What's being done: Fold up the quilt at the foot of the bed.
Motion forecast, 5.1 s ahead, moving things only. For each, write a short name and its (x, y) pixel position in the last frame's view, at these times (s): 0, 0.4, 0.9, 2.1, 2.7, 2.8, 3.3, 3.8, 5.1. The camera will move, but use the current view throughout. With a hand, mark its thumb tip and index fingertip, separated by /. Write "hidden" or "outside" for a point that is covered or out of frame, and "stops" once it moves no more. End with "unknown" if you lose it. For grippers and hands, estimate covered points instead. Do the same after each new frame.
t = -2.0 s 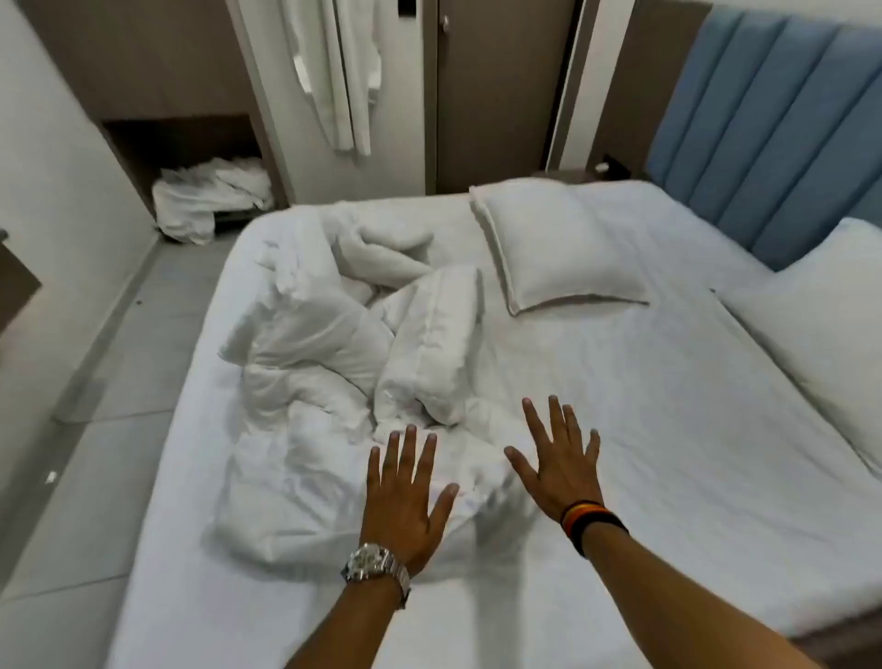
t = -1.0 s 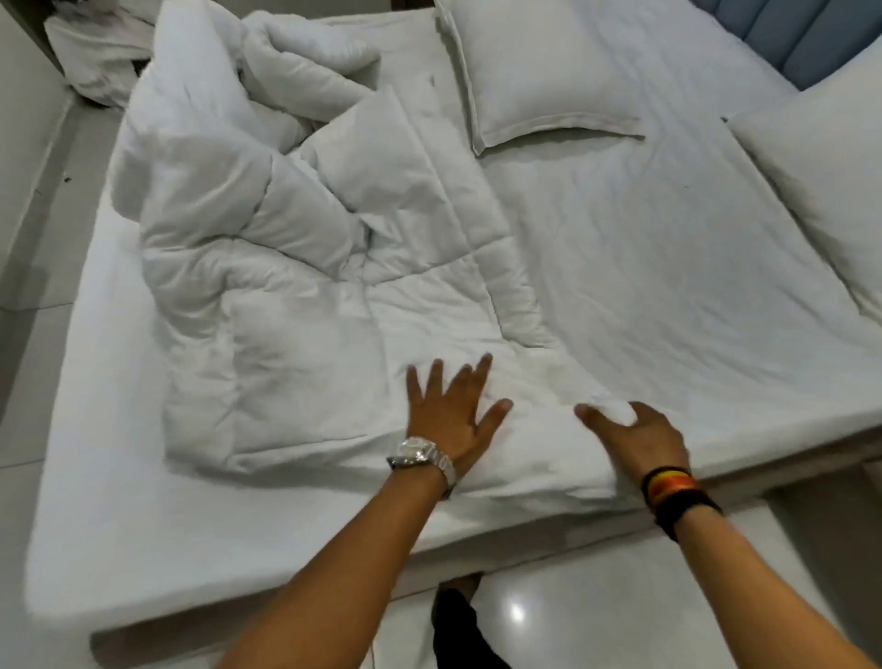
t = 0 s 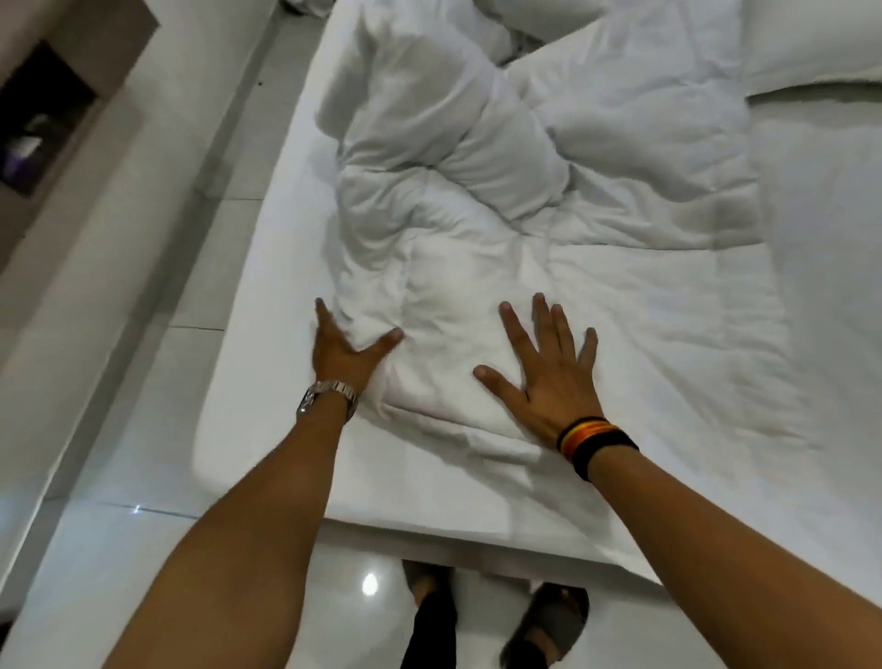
white quilt: (551, 248) (523, 230) (522, 232) (409, 292) (414, 368) (423, 369) (442, 329) (478, 307) (343, 266)
left hand: (404, 333)/(322, 302) (383, 324)/(344, 286) (397, 255)/(339, 236) (247, 474)/(213, 426) (246, 582)/(161, 509) (192, 601)/(127, 533) (310, 482)/(264, 439) (442, 464)/(416, 414) (280, 322)/(249, 289)
right hand: (484, 365)/(510, 303) (460, 345)/(495, 294) (450, 353)/(489, 306) (381, 463)/(415, 407) (367, 513)/(401, 439) (365, 519)/(396, 443) (489, 485)/(516, 430) (651, 480)/(742, 453) (305, 360)/(356, 331)

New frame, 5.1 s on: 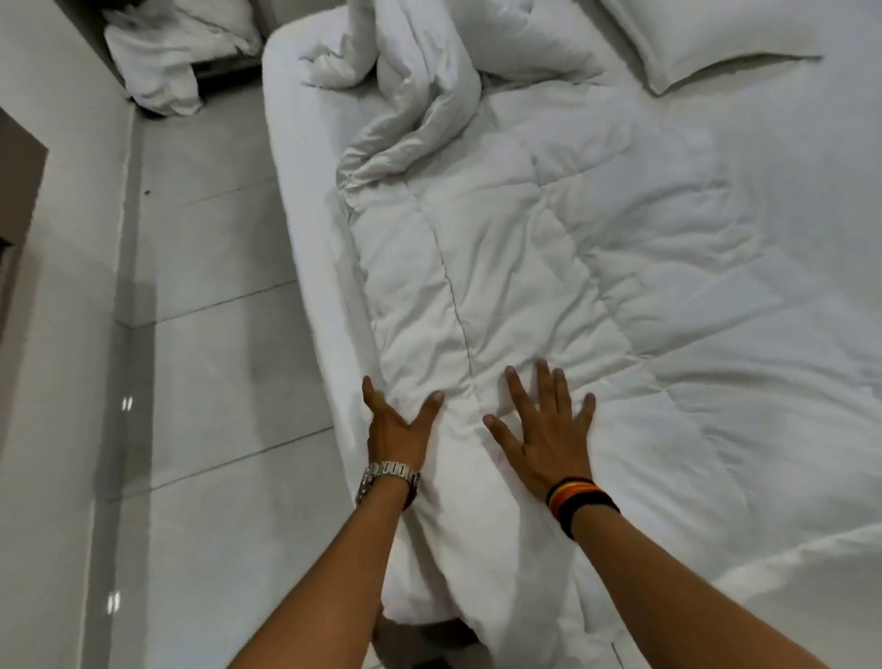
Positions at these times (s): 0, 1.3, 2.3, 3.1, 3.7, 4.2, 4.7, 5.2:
white quilt: (565, 290) (447, 90) (384, 15) (393, 31) (361, 8) (376, 16) (399, 33) (385, 39)
left hand: (444, 390)/(368, 376) (336, 44)/(319, 70) outside outside/(368, 2) outside outside outside outside
right hand: (493, 416)/(515, 368) (390, 85)/(438, 72) (310, 0)/(352, 27) outside outside outside outside outside

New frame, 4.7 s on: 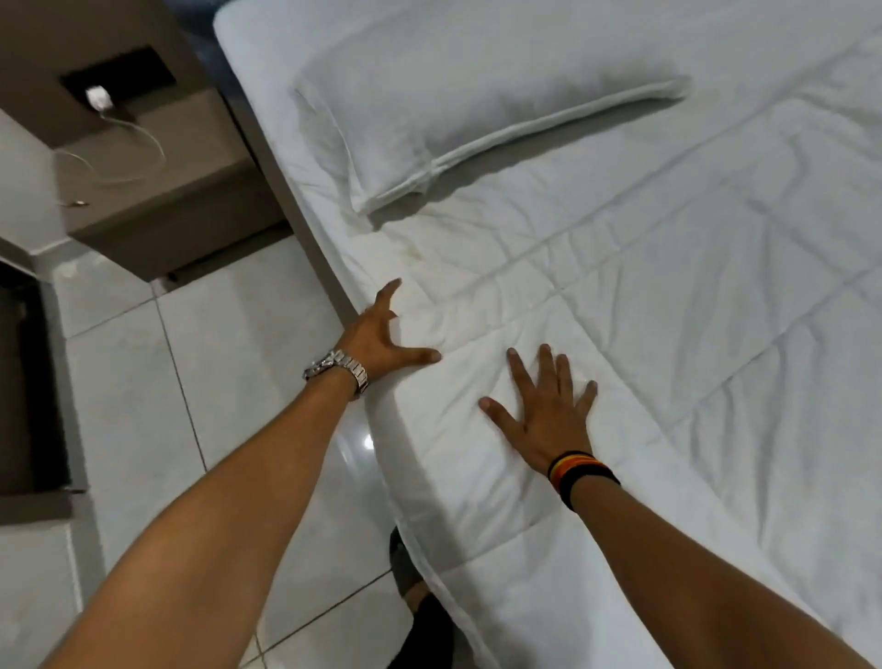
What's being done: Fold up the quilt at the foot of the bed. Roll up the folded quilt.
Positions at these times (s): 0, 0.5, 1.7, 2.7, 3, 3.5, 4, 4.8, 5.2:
white quilt: (717, 400) (720, 433) (822, 405) (680, 429) (662, 441) (604, 464) (581, 478) (578, 487) (585, 490)
left hand: (442, 358)/(395, 283) (377, 360)/(352, 323) (632, 611)/(628, 526) (448, 408)/(397, 328) (402, 413)/(374, 346) (394, 459)/(384, 457) (392, 447)/(416, 445) (409, 441)/(441, 444) (404, 461)/(427, 475)
right hand: (488, 398)/(517, 349) (444, 395)/(475, 358) outside outside outside outside outside/(533, 639) (567, 668)/(552, 603) outside/(512, 637)

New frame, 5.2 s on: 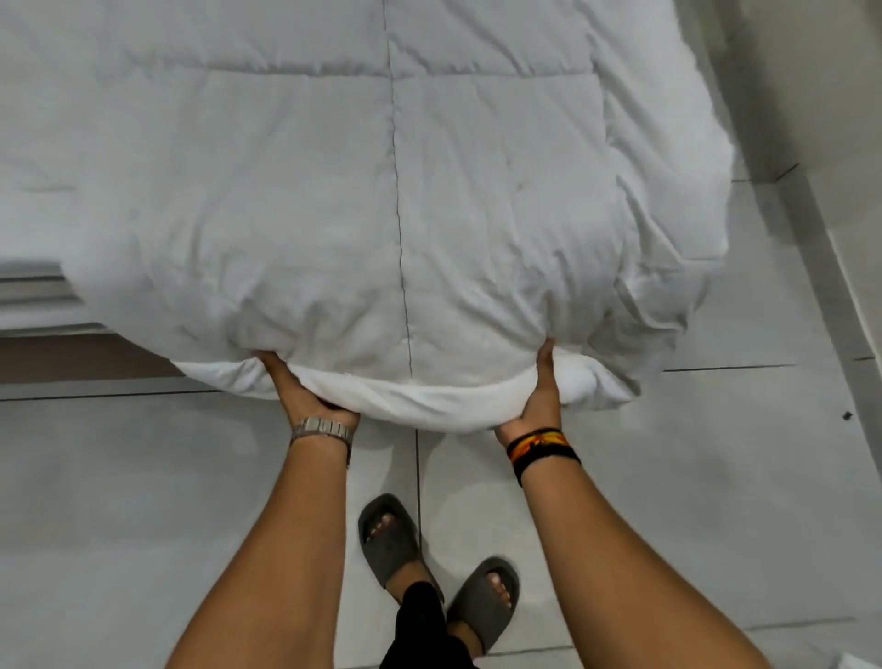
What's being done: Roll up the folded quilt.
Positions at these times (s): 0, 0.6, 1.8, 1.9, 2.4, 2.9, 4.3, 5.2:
white quilt: (407, 166) outside outside outside outside outside outside outside
left hand: (270, 343)/(313, 340) (12, 313)/(108, 291) (135, 36)/(131, 171) (106, 13)/(56, 155) outside outside outside outside
right hand: (542, 335)/(500, 332) (723, 264)/(742, 311) outside/(633, 99) outside/(640, 87) (755, 169)/(789, 321) outside (823, 90)/outside outside

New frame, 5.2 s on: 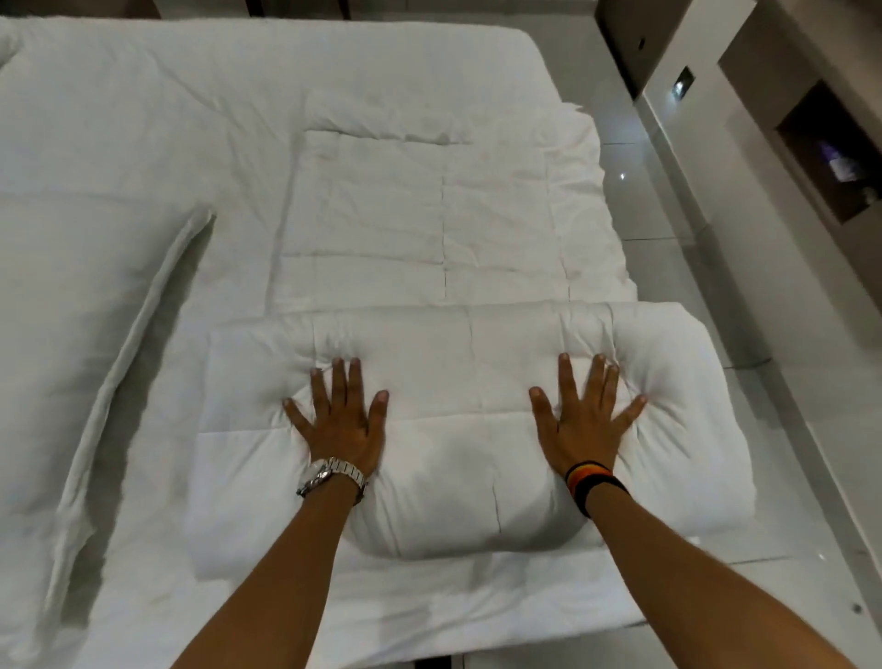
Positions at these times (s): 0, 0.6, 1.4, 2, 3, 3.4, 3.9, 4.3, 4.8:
white quilt: (469, 366) (473, 372) outside (465, 415) (464, 404) (457, 378) outside (492, 536) (462, 414)
left hand: (379, 393)/(353, 361) (338, 470)/(250, 544) outside (375, 367)/(339, 318) (305, 477)/(247, 558) (314, 419)/(259, 471) outside (369, 502)/(314, 440) (400, 366)/(366, 329)
right hand: (540, 392)/(570, 359) (604, 456)/(676, 503) outside (522, 365)/(566, 314) (630, 481)/(658, 533) (604, 406)/(637, 475) outside (578, 477)/(620, 402) (518, 366)/(548, 322)

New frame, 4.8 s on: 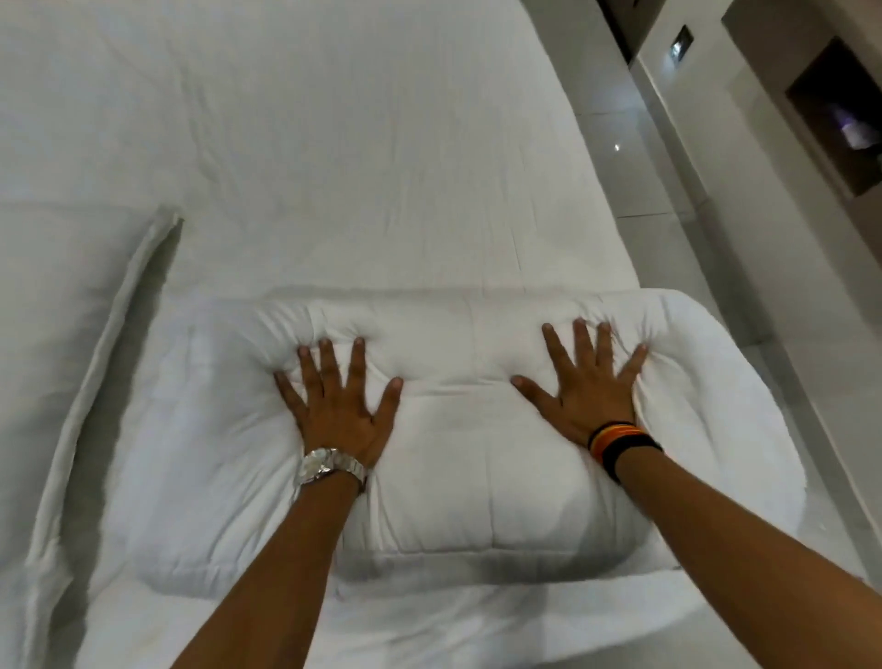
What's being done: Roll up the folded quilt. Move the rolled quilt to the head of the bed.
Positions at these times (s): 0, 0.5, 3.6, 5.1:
white quilt: (462, 435) (460, 441) outside outside
white pillow: (58, 379) (58, 379) (58, 379) (58, 443)
left hand: (392, 385)/(352, 345) (410, 364)/(354, 327) outside outside
right hand: (521, 380)/(551, 327) (510, 394)/(531, 324) outside outside

